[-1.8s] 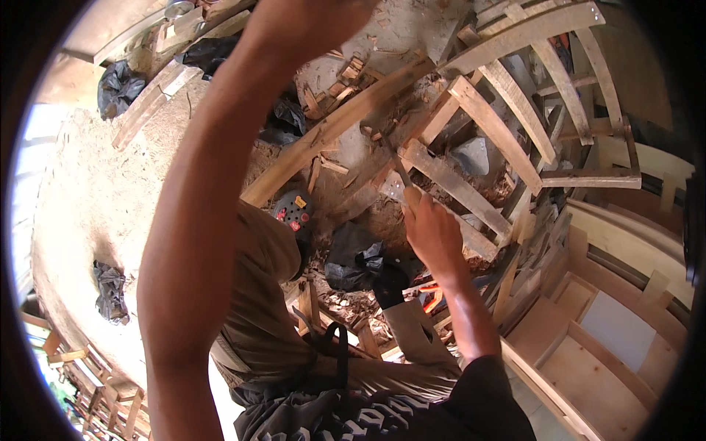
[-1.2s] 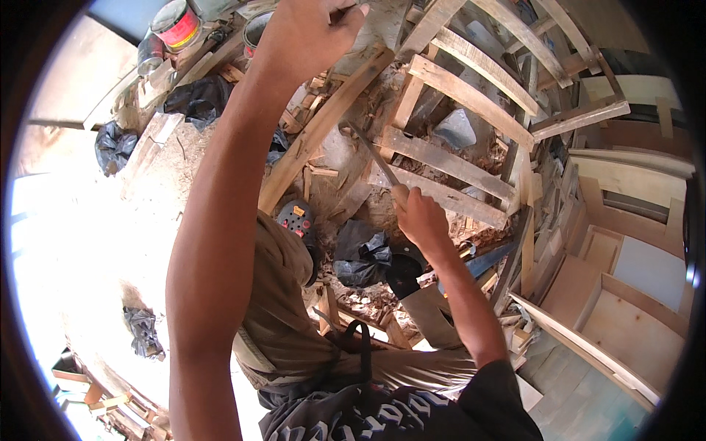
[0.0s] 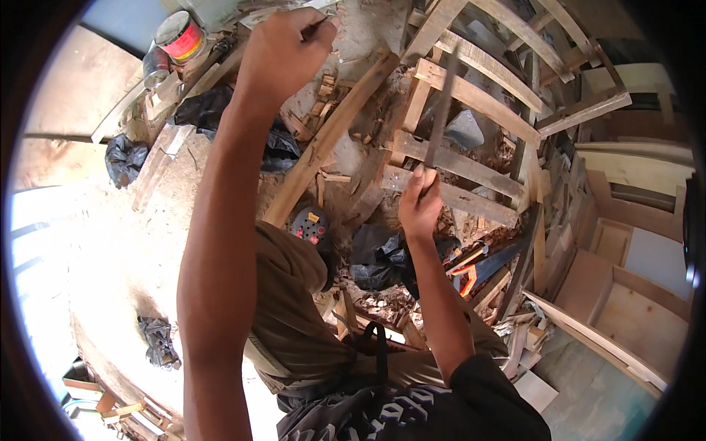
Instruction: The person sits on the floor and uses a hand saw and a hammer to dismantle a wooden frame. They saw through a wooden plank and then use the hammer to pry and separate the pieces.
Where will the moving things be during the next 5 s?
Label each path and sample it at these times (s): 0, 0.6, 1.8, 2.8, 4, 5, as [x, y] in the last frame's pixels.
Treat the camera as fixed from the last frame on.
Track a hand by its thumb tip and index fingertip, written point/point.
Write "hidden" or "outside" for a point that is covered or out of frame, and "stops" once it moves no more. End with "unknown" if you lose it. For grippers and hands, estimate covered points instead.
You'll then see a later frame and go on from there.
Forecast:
wooden-handled machete: [439, 123] [395, 149] [399, 148] [411, 159] [400, 168] hidden
left hand: [331, 26]/[321, 32] [324, 18]/[317, 23] [320, 18]/[314, 23] [334, 20]/[329, 23] [334, 20]/[321, 27] [406, 129]/[388, 116]
right hand: [415, 172]/[416, 177] [413, 184]/[428, 182] [414, 181]/[423, 190] [416, 180]/[412, 199] [394, 190]/[395, 199] [457, 274]/[469, 276]

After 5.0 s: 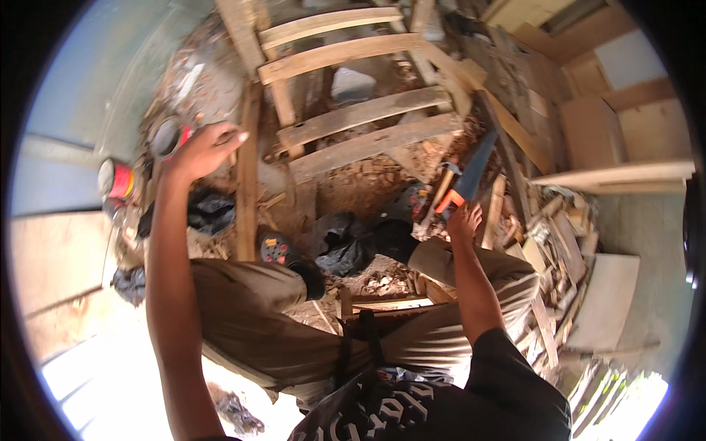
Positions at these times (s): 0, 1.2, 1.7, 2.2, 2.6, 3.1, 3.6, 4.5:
hand saw with orange handle: [469, 179] [300, 192] [300, 197] [298, 192] [292, 179] [298, 154] [304, 141] [296, 160]
left hand: [247, 136]/[241, 136] [269, 140]/[260, 143] [288, 151]/[291, 151] [287, 149]/[290, 149] [292, 149]/[294, 150] [290, 148]/[293, 149] [292, 149]/[294, 151] [289, 161]/[285, 148]
right hand: [451, 213]/[464, 207] [320, 247]/[323, 241] [300, 256]/[308, 264] [306, 240]/[312, 253] [300, 225]/[303, 237] [313, 206]/[313, 199] [320, 198]/[320, 190] [312, 211]/[314, 213]

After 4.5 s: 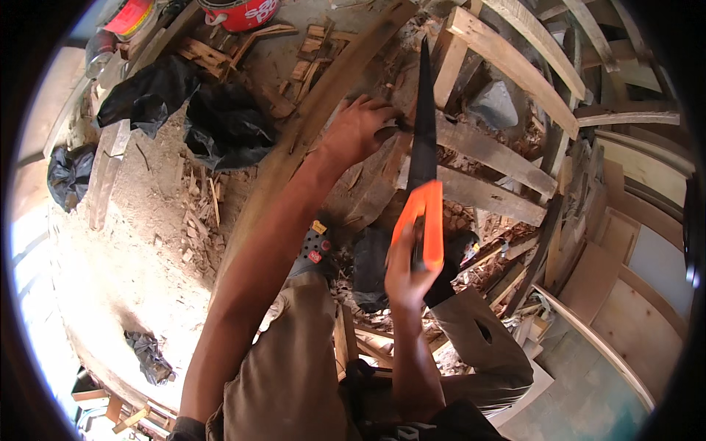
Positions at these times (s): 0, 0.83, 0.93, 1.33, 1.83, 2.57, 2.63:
hand saw with orange handle: [424, 163] [433, 146] [425, 209] [426, 205] [433, 217] [421, 240] [429, 236]
right hand: [400, 243]/[399, 244] [417, 214]/[415, 207] [407, 296]/[411, 283] [400, 285]/[408, 267] [408, 296]/[408, 291] [418, 252]/[418, 245] [427, 287]/[432, 273]

